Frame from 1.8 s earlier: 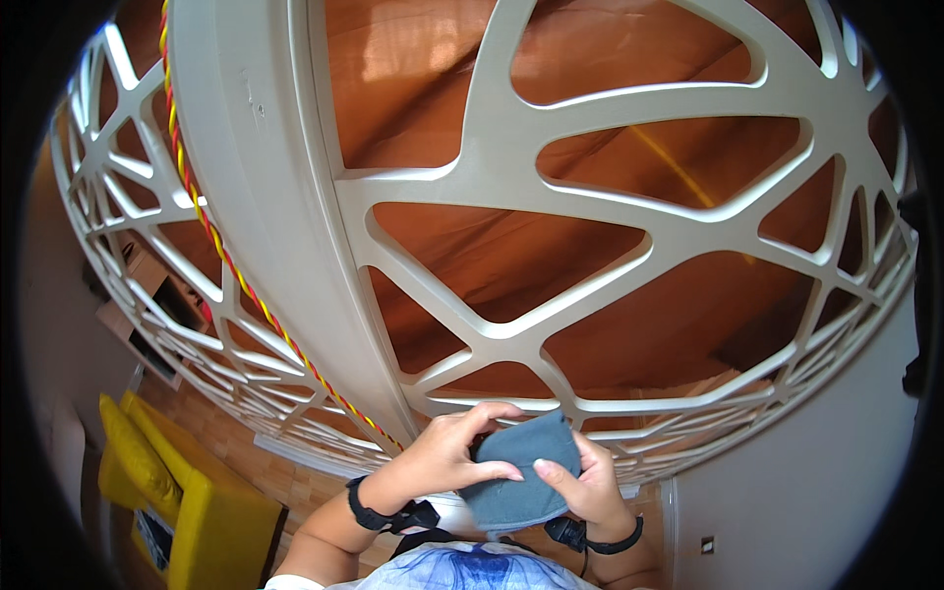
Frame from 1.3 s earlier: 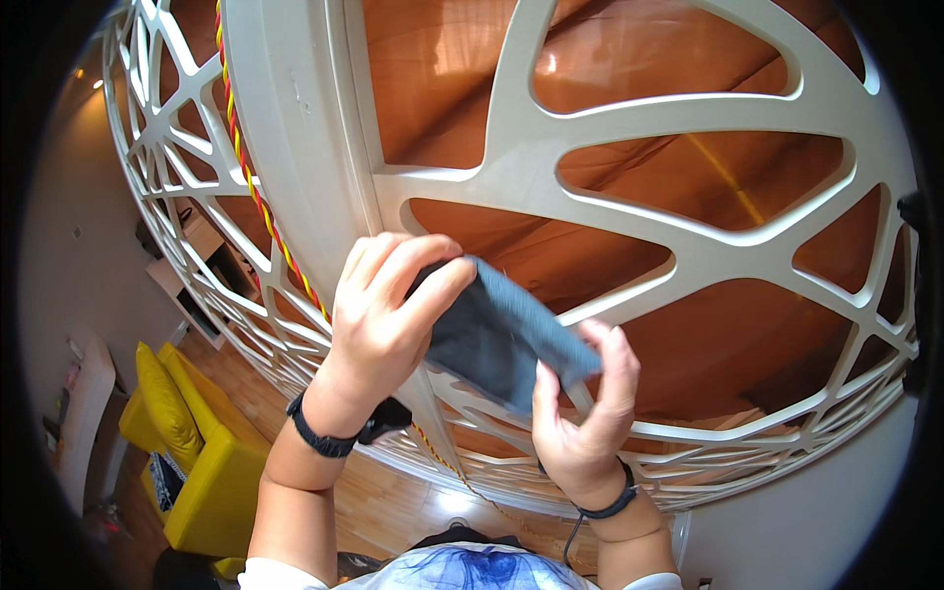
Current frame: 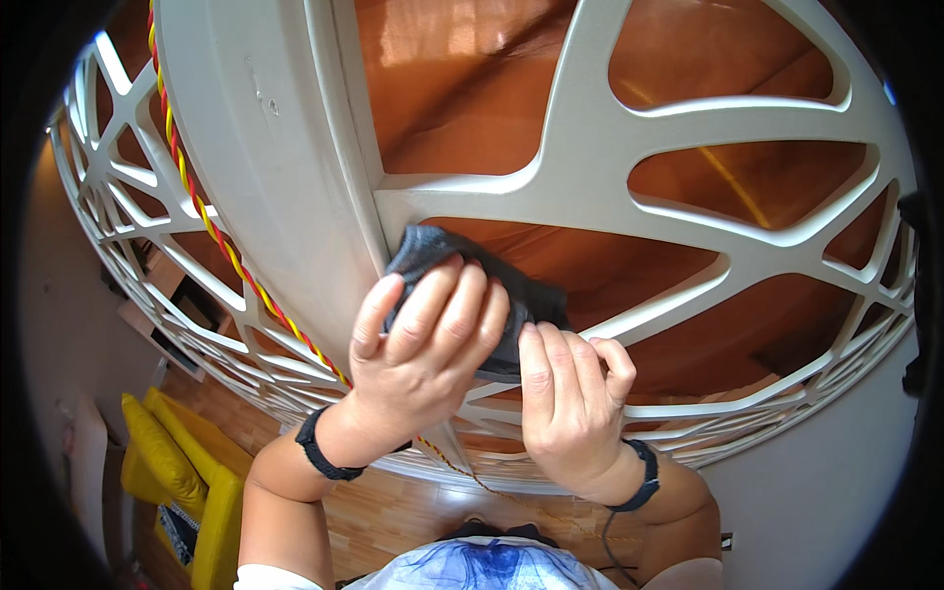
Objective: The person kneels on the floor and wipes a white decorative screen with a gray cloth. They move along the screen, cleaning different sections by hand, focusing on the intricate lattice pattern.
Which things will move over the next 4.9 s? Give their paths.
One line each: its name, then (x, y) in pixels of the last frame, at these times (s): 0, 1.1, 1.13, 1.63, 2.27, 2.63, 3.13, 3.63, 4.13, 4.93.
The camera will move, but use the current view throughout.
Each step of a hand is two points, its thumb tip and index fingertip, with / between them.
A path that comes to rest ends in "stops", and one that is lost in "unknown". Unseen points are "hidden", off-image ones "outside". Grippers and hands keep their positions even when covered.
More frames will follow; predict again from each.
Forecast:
gray cloth: (479, 288) (634, 325) (650, 321) (576, 340) (495, 385) (493, 381) (486, 383) (539, 397) (539, 403) (589, 393)
left hand: (469, 329)/(489, 290) (604, 357)/(613, 313) (617, 350)/(624, 305) (560, 399)/(571, 368) (485, 406)/(486, 375) (490, 407)/(488, 372) (487, 411)/(484, 381) (537, 437)/(548, 406) (525, 430)/(529, 405) (580, 421)/(602, 406)
right hand: (536, 367)/(530, 330) (660, 339)/(648, 312) (680, 329)/(668, 301) (614, 384)/(598, 369) (520, 406)/(511, 395) (499, 416)/(497, 399) (499, 421)/(492, 404) (565, 432)/(561, 406) (559, 436)/(561, 412) (613, 420)/(616, 395)

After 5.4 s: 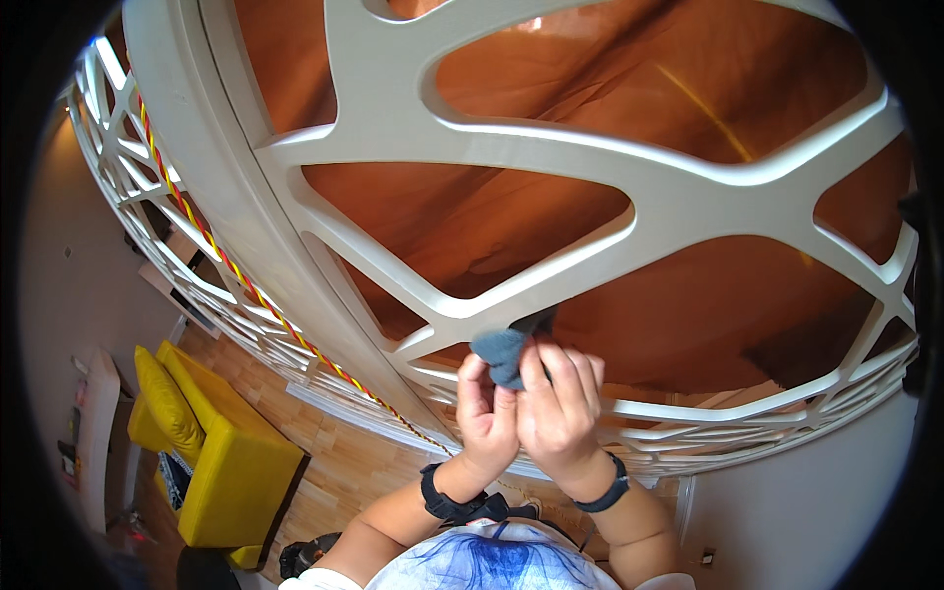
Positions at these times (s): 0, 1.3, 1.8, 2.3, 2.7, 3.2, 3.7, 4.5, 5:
gray cloth: (506, 351) (673, 401) (713, 402) (744, 392) (761, 391) (593, 383) (518, 329) (501, 296) (475, 311)
left hand: (511, 382)/(488, 345) (652, 438)/(667, 407) (691, 435)/(706, 406) (709, 431)/(730, 399) (725, 430)/(742, 397) (564, 417)/(580, 393) (482, 350)/(502, 337) (501, 322)/(512, 335) (462, 348)/(486, 348)
right hand: (518, 384)/(529, 345) (689, 433)/(696, 408) (723, 427)/(725, 407) (741, 423)/(742, 402) (763, 417)/(766, 394) (596, 424)/(600, 400) (525, 379)/(527, 351) (499, 353)/(504, 304) (483, 367)/(491, 334)

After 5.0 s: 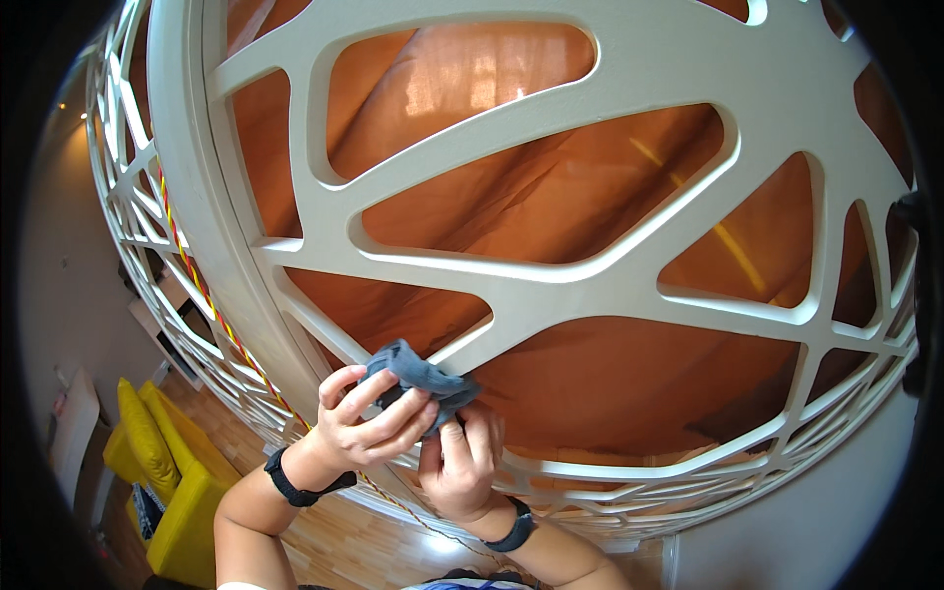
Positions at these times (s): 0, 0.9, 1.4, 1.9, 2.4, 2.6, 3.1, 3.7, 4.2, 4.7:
gray cloth: (422, 382) (559, 284) (595, 279) (772, 304) (769, 358) (765, 395) (761, 423) (658, 467) (674, 471) (694, 461)
left hand: (411, 412)/(429, 412) (547, 326)/(563, 310) (563, 316)/(585, 304) (755, 330)/(781, 333) (744, 383)/(751, 338) (750, 417)/(766, 379) (732, 440)/(761, 410) (636, 487)/(653, 466) (662, 501)/(681, 478) (674, 499)/(690, 472)
right hand: (429, 429)/(434, 402) (585, 336)/(585, 310) (611, 346)/(615, 312) (779, 355)/(808, 335) (769, 377)/(794, 361) (768, 402)/(788, 388) (758, 438)/(774, 419) (660, 496)/(675, 475) (684, 485)/(691, 467) (690, 485)/(697, 469)

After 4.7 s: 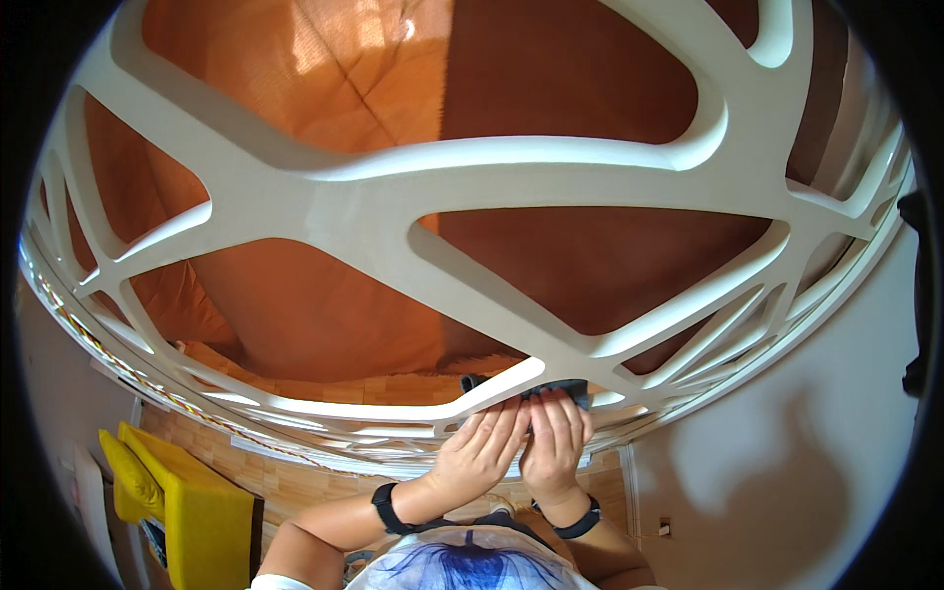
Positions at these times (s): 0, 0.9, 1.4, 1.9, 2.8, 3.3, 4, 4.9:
gray cloth: (528, 391) (520, 413) (540, 317) (549, 306) (658, 291) (589, 357) (556, 358) (687, 332)
left hand: (508, 440)/(520, 407) (535, 502)/(566, 478) (566, 389)/(604, 343) (557, 383)/(581, 350) (638, 357)/(644, 310) (593, 405)/(617, 383) (567, 402)/(587, 369) (660, 371)/(678, 329)
right hand: (530, 422)/(534, 401) (556, 461)/(595, 430) (580, 370)/(602, 335) (589, 370)/(590, 332) (675, 330)/(674, 295) (639, 392)/(647, 366) (608, 389)/(614, 365) (683, 363)/(701, 346)

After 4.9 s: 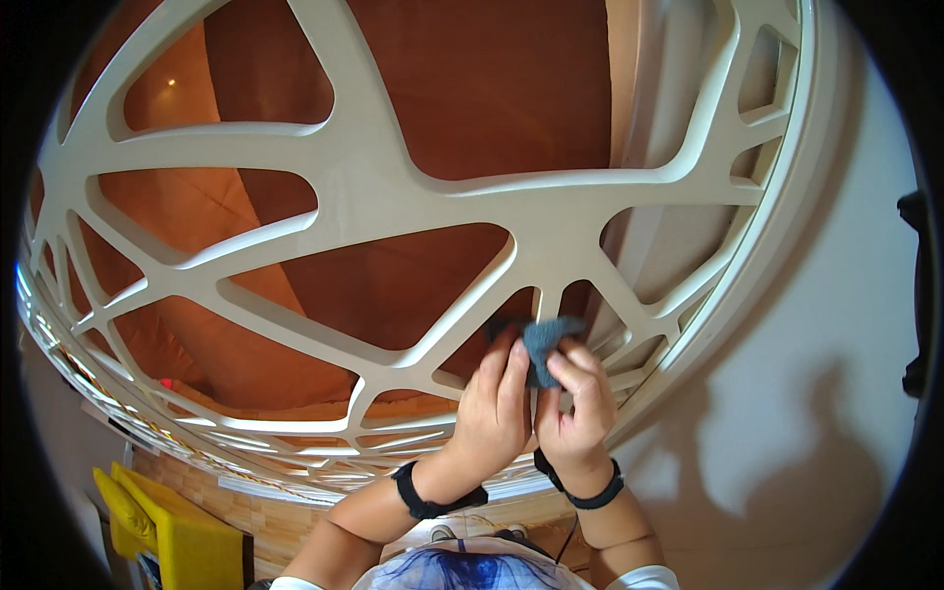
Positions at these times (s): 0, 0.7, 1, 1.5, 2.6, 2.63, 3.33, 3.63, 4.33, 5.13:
gray cloth: (541, 344) (530, 373) (551, 312) (528, 387) (584, 357) (574, 365) (581, 373) (566, 310) (529, 277) (589, 324)
left hand: (527, 383)/(520, 341) (529, 407)/(525, 363) (535, 353)/(523, 304) (522, 438)/(536, 413) (570, 404)/(571, 374) (562, 409)/(565, 380) (565, 409)/(575, 378) (544, 375)/(566, 331) (523, 330)/(536, 279) (598, 350)/(617, 316)
right hand: (548, 374)/(549, 356) (550, 395)/(547, 380) (558, 351)/(561, 328) (575, 420)/(569, 396) (593, 385)/(587, 363) (583, 392)/(577, 369) (593, 386)/(584, 375) (607, 354)/(614, 312) (560, 319)/(565, 286) (639, 332)/(648, 305)

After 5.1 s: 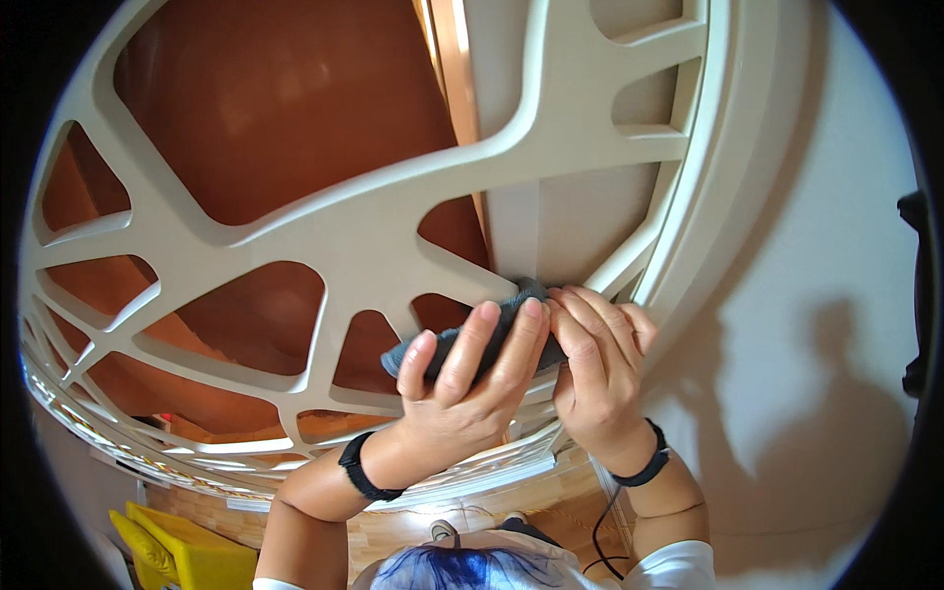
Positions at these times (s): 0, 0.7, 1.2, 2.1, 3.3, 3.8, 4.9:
gray cloth: (487, 329) (554, 310) (546, 327) (525, 382) (444, 506) (424, 520) (450, 540)
left hand: (505, 356)/(523, 316) (555, 351)/(559, 319) (543, 373)/(558, 341) (509, 425)/(524, 392) (428, 501)/(418, 486) (403, 524)/(386, 493) (452, 566)/(420, 504)
right hand: (551, 332)/(553, 302) (597, 332)/(589, 306) (592, 353)/(586, 329) (542, 409)/(540, 389) (459, 508)/(460, 492) (441, 512)/(445, 498) (486, 536)/(468, 515)

